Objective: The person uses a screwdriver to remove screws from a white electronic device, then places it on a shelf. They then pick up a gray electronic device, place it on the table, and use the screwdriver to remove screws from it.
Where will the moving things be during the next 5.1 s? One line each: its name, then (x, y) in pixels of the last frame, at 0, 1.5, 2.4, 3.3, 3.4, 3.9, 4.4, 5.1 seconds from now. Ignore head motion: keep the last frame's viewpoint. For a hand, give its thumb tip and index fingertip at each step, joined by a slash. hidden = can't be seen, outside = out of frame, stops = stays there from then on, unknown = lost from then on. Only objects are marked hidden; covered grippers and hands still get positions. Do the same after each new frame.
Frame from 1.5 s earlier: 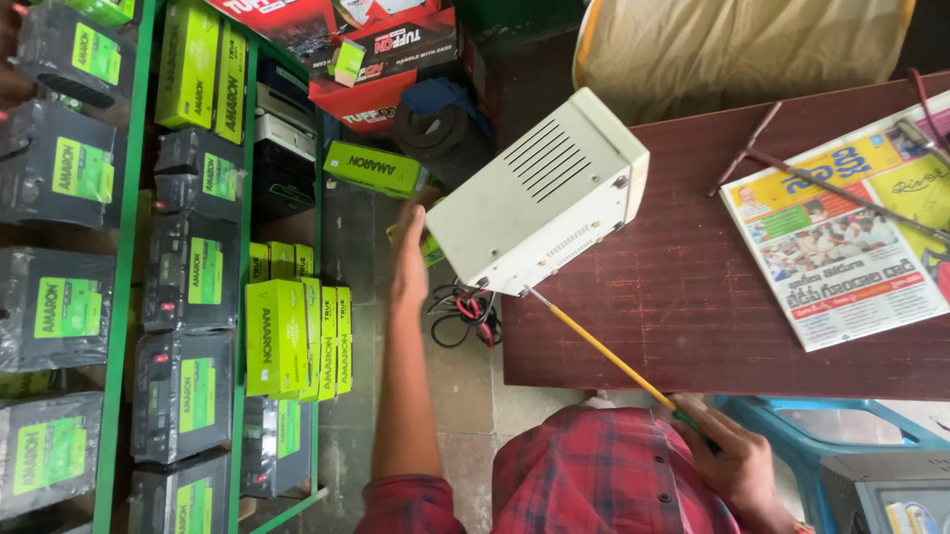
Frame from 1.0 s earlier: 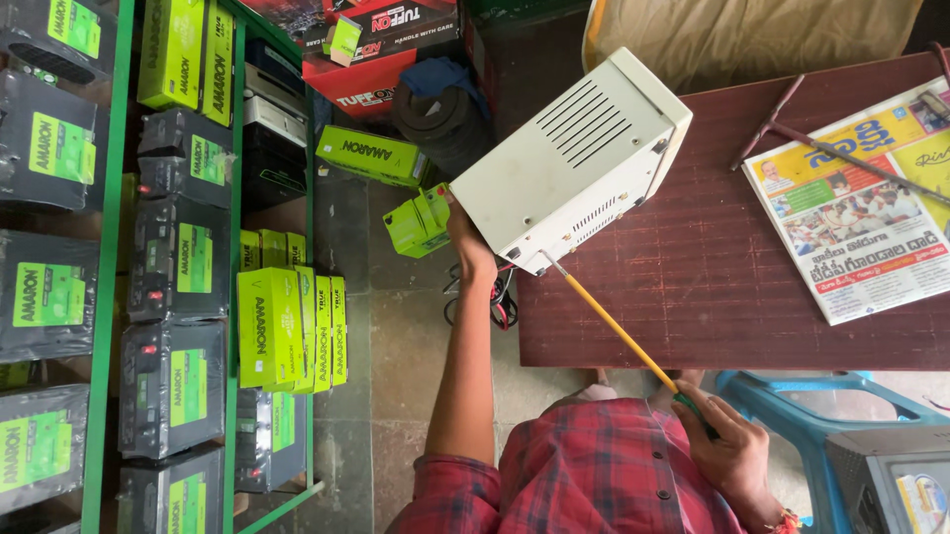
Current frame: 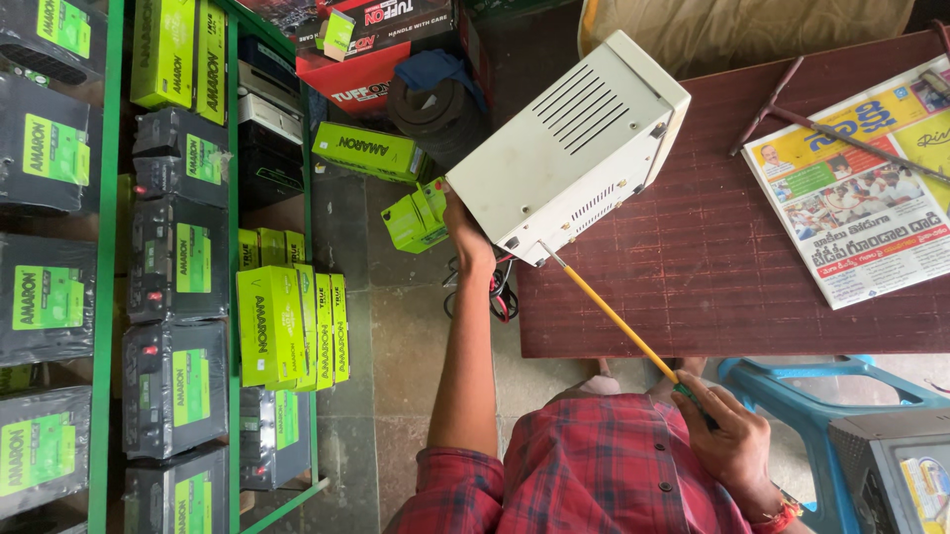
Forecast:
white electronic device: (567, 150) (562, 147) (553, 175) (604, 192) (614, 196) (639, 237) (676, 239) (591, 254)
long yellow screwdriver with green handle: (638, 343) (670, 307) (749, 245) (749, 245) (749, 245) hidden hidden hidden
left hand: (442, 187)/(473, 169) (504, 174)/(491, 175) (489, 185)/(436, 184) (505, 271)/(537, 268) (509, 265)/(553, 270) (554, 294)/(592, 283) (598, 308)/(624, 296) (509, 316)/(524, 305)
right hand: (676, 396)/(683, 370) (724, 381)/(722, 351) (702, 200)/(704, 111) (713, 188)/(631, 105) (723, 201)/(646, 116) (775, 270)/(721, 196) (716, 154)/(705, 189) (674, 189)/(668, 199)

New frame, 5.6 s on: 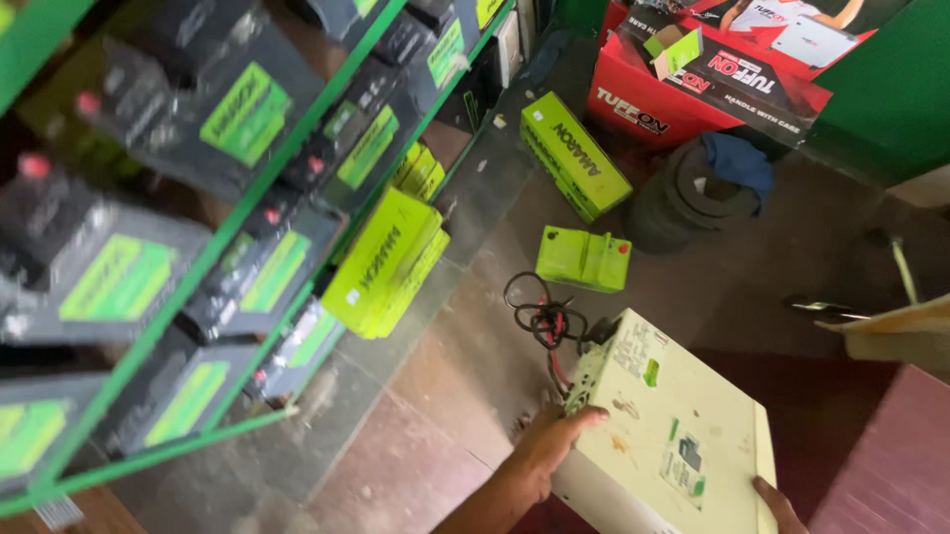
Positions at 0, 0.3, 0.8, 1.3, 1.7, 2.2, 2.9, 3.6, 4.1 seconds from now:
white electronic device: (665, 433) (596, 255) (539, 132) (512, 128) (503, 139) (507, 154) (492, 114) (500, 130) (499, 135)
left hand: (603, 416)/(607, 421) (554, 271)/(555, 297) (513, 203)/(519, 219) (494, 198)/(494, 215) (485, 210)/(484, 223) (481, 231)/(477, 240) (488, 208)/(476, 222) (489, 238)/(490, 244) (489, 246)/(486, 250)
right hand: (755, 468)/(737, 456) (668, 367)/(656, 365) (591, 236)/(582, 246) (555, 208)/(548, 219) (547, 213)/(542, 224) (551, 221)/(544, 231) (510, 214)/(517, 204) (502, 209)/(494, 218) (499, 227)/(494, 239)

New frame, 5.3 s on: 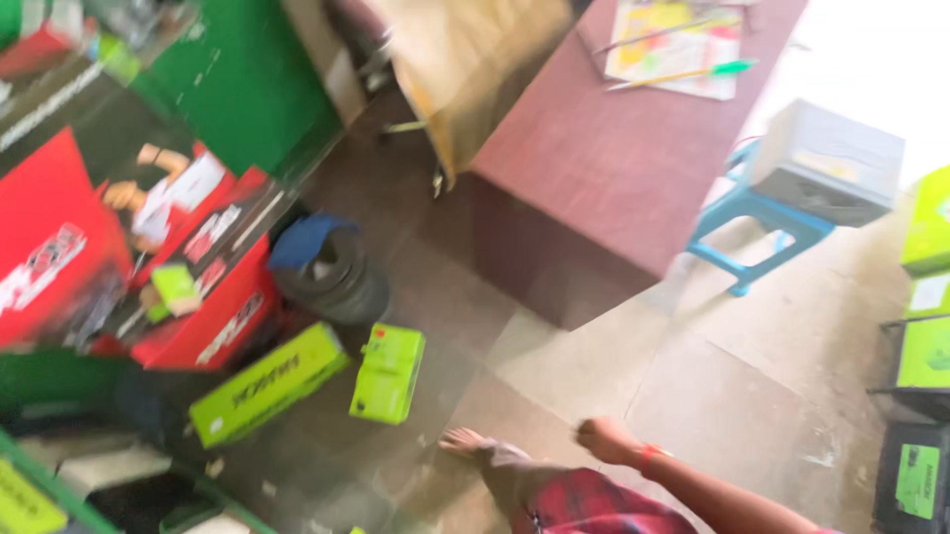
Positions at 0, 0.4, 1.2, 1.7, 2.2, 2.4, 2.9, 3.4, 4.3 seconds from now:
gray Microtek inverter: (825, 163) (825, 163) (825, 163) (825, 163) (810, 171) (848, 162) (947, 151) (923, 215) (843, 120)
left hand: (429, 463)/(426, 464) (558, 392)/(548, 391) (759, 176)/(745, 187) (728, 139)/(699, 161) (740, 132)/(732, 160) (784, 116)/(767, 138) (894, 111)/(880, 147) (871, 215)/(843, 244) outside/(830, 294)
right hand: (566, 435)/(571, 439) (773, 440)/(761, 452) (918, 229)/(901, 244) (868, 183)/(833, 198) (844, 201)/(810, 209) (872, 199)/(843, 204) (936, 153)/(902, 161) (904, 169)/(864, 182) outside

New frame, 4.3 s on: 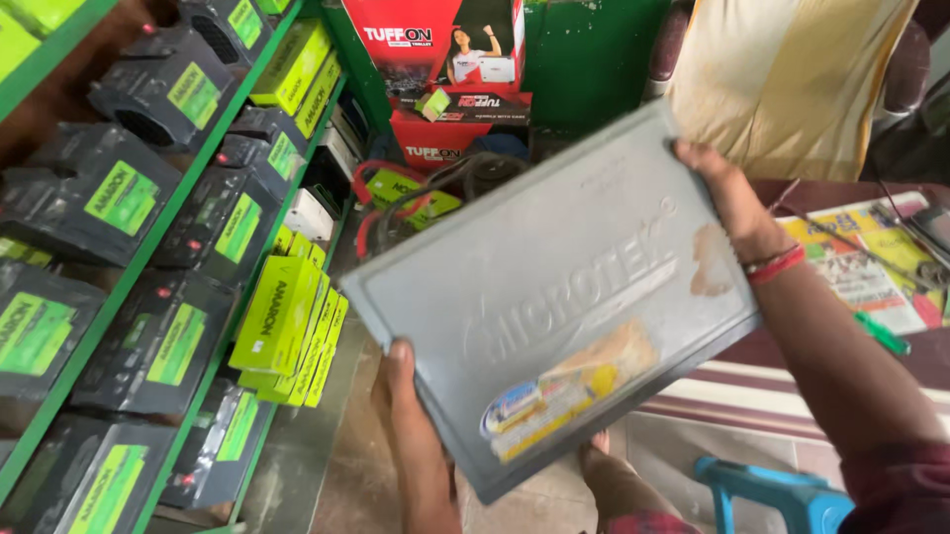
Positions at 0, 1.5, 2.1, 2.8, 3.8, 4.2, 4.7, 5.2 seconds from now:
long yellow screwdriver with green handle: (861, 322) (861, 322) (763, 364) (704, 373) (675, 394) (669, 388) (665, 379) (663, 375)
gray Microtek inverter: (557, 297) (643, 258) (620, 250) (610, 248) stops
left hand: (398, 350)/(418, 333) (552, 224)/(568, 242) (540, 216)/(551, 237) (581, 236)/(566, 239) (685, 321)/(670, 318) (684, 317)/(666, 317) (687, 317)/(670, 317) (693, 311)/(684, 316)
right hand: (676, 156)/(650, 164) (744, 218)/(732, 235) (794, 314)/(812, 314) (844, 345)/(849, 333) (871, 333)/(862, 318) (854, 324)/(844, 317) (829, 326)/(807, 314) (818, 317)/(815, 317)

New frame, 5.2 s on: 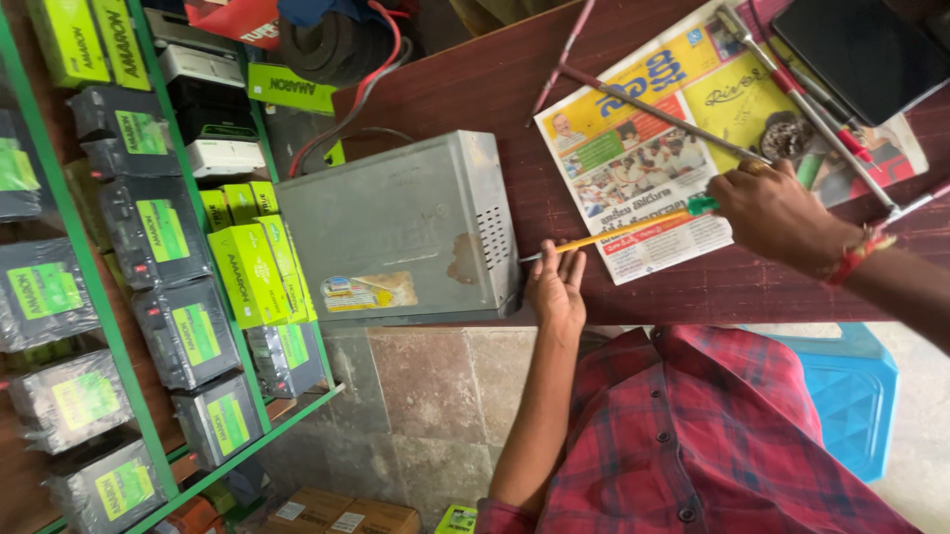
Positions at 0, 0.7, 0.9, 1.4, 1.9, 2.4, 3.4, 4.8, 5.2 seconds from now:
long yellow screwdriver with green handle: (646, 224) (655, 219) (659, 227) (658, 227) (658, 233) (656, 228) (665, 237) (745, 188) (678, 162)
left hand: (547, 246)/(553, 242) (557, 244)/(556, 235) (562, 239)/(563, 237) (560, 249)/(557, 238) (563, 251)/(564, 241) (564, 251)/(567, 240) (530, 261)/(537, 249) (608, 219)/(614, 214) (556, 179)/(558, 166)
right hand: (721, 206)/(724, 200) (650, 225)/(652, 223) (646, 228)/(653, 226) (657, 226)/(656, 227) (664, 235)/(655, 234) (646, 241)/(659, 235) (640, 252)/(646, 238) (730, 195)/(740, 181) (655, 165)/(658, 163)

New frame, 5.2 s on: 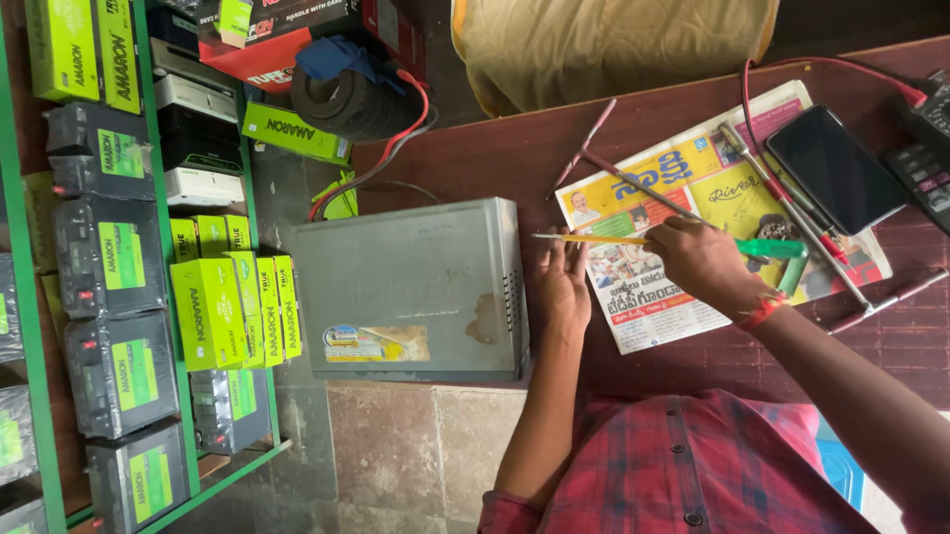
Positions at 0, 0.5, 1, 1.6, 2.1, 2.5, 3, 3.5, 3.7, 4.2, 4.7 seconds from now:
long yellow screwdriver with green handle: (671, 242) (651, 221) (649, 212) (648, 212) (645, 213) (646, 216) (654, 226) (644, 205) (649, 214) (662, 222) (659, 211)
left hand: (556, 242)/(556, 230) (539, 236)/(535, 229) (536, 236)/(534, 232) (536, 236)/(526, 231) (536, 233)/(537, 232) (532, 232)/(534, 235) (343, 231)/(304, 243) (318, 232)/(292, 258) (348, 239)/(311, 251) (531, 266)/(469, 222) (570, 277)/(553, 258)
right hand: (651, 242)/(652, 240) (632, 223)/(634, 222) (639, 215)/(631, 215) (643, 218)/(631, 215) (630, 215)/(628, 214) (715, 215)/(714, 195) (726, 210)/(719, 212) (706, 194)/(712, 175) (696, 215)/(703, 193) (648, 228)/(651, 218) (626, 223)/(636, 211)

